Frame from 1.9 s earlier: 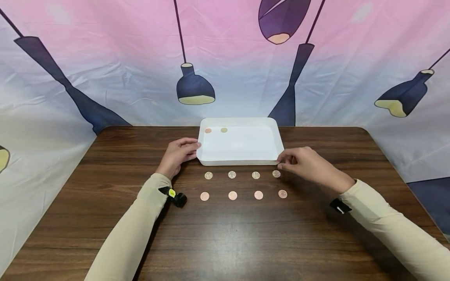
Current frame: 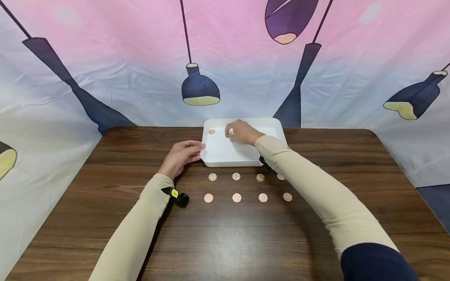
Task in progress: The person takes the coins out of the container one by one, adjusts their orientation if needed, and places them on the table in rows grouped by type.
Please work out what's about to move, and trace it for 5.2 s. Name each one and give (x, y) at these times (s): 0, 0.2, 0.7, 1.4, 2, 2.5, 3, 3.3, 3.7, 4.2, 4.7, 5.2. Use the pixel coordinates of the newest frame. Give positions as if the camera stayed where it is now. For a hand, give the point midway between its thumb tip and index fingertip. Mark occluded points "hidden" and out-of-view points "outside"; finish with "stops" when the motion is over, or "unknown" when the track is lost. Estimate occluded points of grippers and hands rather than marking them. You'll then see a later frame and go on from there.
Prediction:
gold coin: (228, 135) (229, 137) (230, 138) (229, 138) (229, 136) (232, 140) (250, 132) (262, 136) (290, 155) (306, 170) (306, 175) (306, 175)
right hand: (223, 137) (224, 139) (223, 137) (224, 138) (222, 139) (224, 141) (243, 132) (256, 137) (284, 155) (300, 172) stops

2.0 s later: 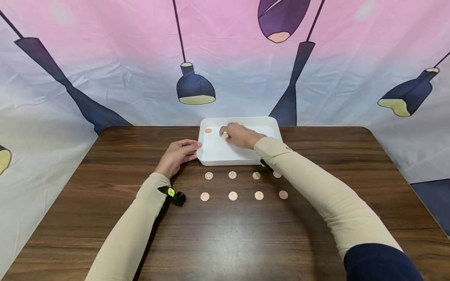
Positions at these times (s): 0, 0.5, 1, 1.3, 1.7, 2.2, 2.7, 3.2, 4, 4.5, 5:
gold coin: (225, 135) (228, 139) (246, 130) (258, 134) (285, 153) (301, 168) (301, 173) stops
right hand: (218, 138) (221, 140) (238, 131) (252, 135) (279, 154) (296, 170) (296, 173) (296, 173) (264, 144) (219, 130) (209, 128)

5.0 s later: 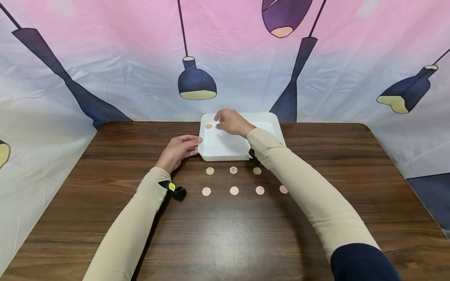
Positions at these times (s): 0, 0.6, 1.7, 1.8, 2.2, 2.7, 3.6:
copper coin: (209, 126) (210, 126) (219, 134) stops
right hand: (210, 124) (206, 128) (211, 133) (212, 133) (212, 135) (214, 134) (216, 137)

